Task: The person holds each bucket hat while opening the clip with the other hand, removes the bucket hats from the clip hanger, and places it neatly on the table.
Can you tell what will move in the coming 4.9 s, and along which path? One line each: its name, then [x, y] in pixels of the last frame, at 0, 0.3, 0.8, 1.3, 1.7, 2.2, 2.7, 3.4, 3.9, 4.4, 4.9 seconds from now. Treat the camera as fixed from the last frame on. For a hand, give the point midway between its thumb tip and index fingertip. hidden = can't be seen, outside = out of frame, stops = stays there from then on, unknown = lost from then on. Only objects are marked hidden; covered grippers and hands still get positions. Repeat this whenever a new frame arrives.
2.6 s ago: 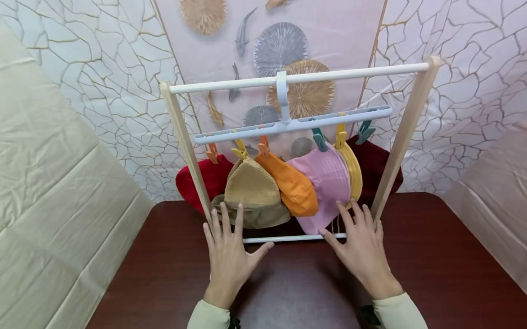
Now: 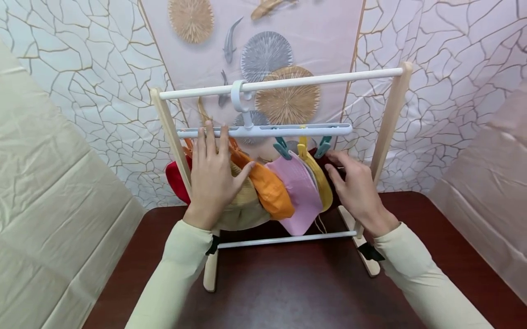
light blue clip hanger: [250, 132] [253, 132] [248, 132] [229, 135] [228, 134] [218, 135] [216, 135] stops
maroon bucket hat: [328, 166] [331, 174] [330, 192] [318, 200] [323, 198] [313, 198] [313, 201] [312, 201] [309, 200] [310, 204] [338, 204]
khaki bucket hat: [243, 207] [246, 196] [221, 181] [188, 199] stops
pink bucket hat: [298, 190] [298, 190] [298, 190] [298, 190] [284, 186] [268, 185] [253, 180] stops
left hand: [246, 145] [245, 160] [231, 167] [262, 172] [284, 172] [268, 175] [293, 168] [304, 151] [303, 151] [303, 150] [315, 168]
right hand: [331, 159] [331, 162] [324, 168] [304, 176] [312, 173] [311, 180] [304, 176] [306, 178] [309, 183] [317, 195] [353, 180]

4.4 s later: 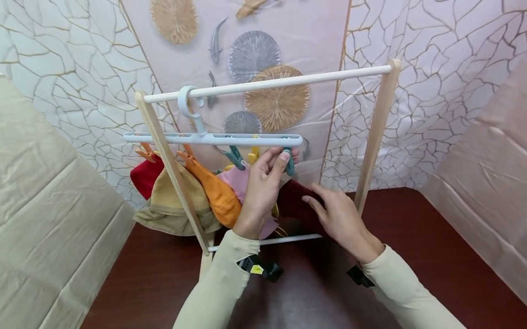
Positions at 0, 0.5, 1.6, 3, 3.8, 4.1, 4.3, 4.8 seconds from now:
maroon bucket hat: [300, 207] [326, 207] [322, 226] [282, 273] [283, 278] stops
left hand: [293, 150] [306, 169] [278, 255] [239, 271] [244, 271] [266, 286] stops
right hand: [309, 195] [344, 180] [363, 190] [334, 247] [337, 255] [327, 256] [317, 268] [312, 265]

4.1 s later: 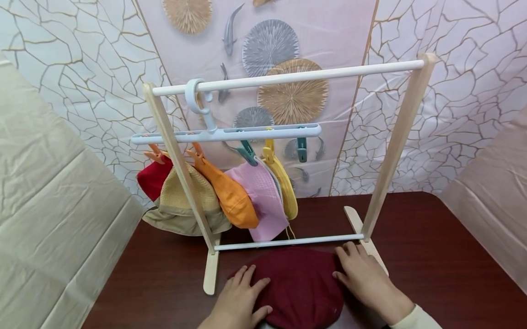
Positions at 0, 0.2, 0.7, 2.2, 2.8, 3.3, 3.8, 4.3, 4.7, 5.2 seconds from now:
light blue clip hanger: [213, 134] [213, 134] [213, 134] [220, 134] [244, 132] [270, 128] [289, 126] [302, 125] [321, 122] [325, 124]
maroon bucket hat: [296, 286] [294, 287] [295, 305] stops
left hand: [274, 290] [280, 293] [278, 291] [264, 229] [222, 137] [226, 135] [244, 139] [244, 133] [246, 147] [255, 159]
right hand: [339, 262] [328, 274] [322, 271] [295, 132] [322, 126] [348, 118] [340, 116] [332, 119] [352, 116] [330, 140]

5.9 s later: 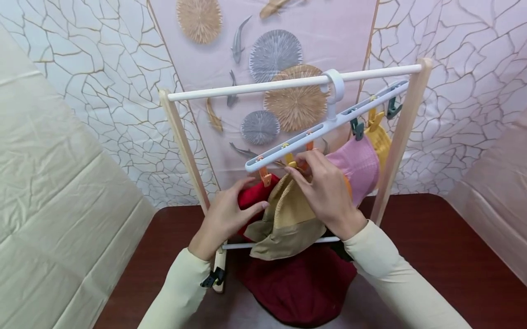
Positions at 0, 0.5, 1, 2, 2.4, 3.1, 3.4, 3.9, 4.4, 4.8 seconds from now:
red bucket hat: [254, 199] [259, 208] [254, 218] [251, 223] [252, 223] [237, 225] [226, 231] [196, 230] [198, 238] [204, 255]
left hand: [267, 189] [269, 207] [264, 213] [261, 212] [260, 214] [239, 223] [226, 227] [187, 222] [178, 222] [183, 229]
right hand: [296, 167] [300, 168] [292, 184] [263, 184] [262, 182] [266, 186] [266, 224] [255, 233] [250, 258] [259, 268]

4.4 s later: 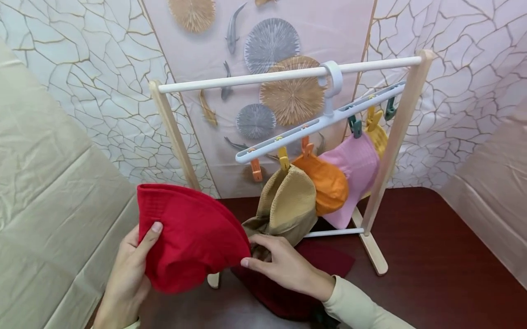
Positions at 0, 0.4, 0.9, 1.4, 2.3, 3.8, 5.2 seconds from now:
red bucket hat: [192, 236] [198, 252] [201, 263] [224, 278] [233, 286] [242, 287] [242, 294]
left hand: [171, 219] [176, 226] [178, 234] [195, 245] [214, 255] [229, 266] [282, 144]
right hand: [245, 256] [255, 265] [258, 281] [272, 280] [280, 300] [275, 315] [271, 317]

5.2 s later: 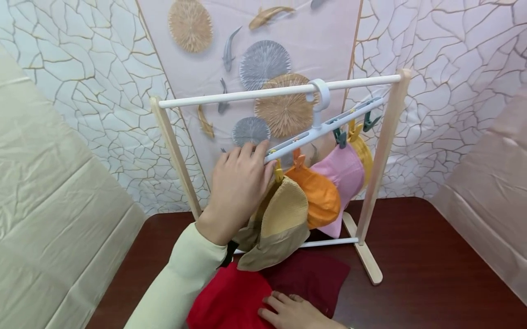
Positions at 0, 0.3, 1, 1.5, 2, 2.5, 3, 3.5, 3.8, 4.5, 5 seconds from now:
light blue clip hanger: [317, 131] [317, 131] [298, 137] [292, 142] [280, 144] [270, 139] [276, 141] [276, 138] [265, 139] [233, 141] [217, 143]
yellow bucket hat: [363, 158] [363, 158] [363, 158] [363, 158] [363, 158] [363, 158] [363, 158] [363, 158] [363, 158] [363, 158] [296, 182]
khaki bucket hat: [278, 224] [278, 224] [278, 224] [278, 224] [278, 224] [278, 224] [245, 215] [249, 203] [241, 198] [216, 216] [216, 216]
left hand: [275, 153] [276, 154] [254, 157] [248, 160] [232, 147] [233, 138] [232, 189] [233, 186] [229, 176] [234, 138] [212, 138]
right hand: [266, 326] [266, 326] [331, 159] [332, 130] [332, 140] [345, 140] [354, 140] [357, 137] [342, 142] [306, 145] [296, 178]

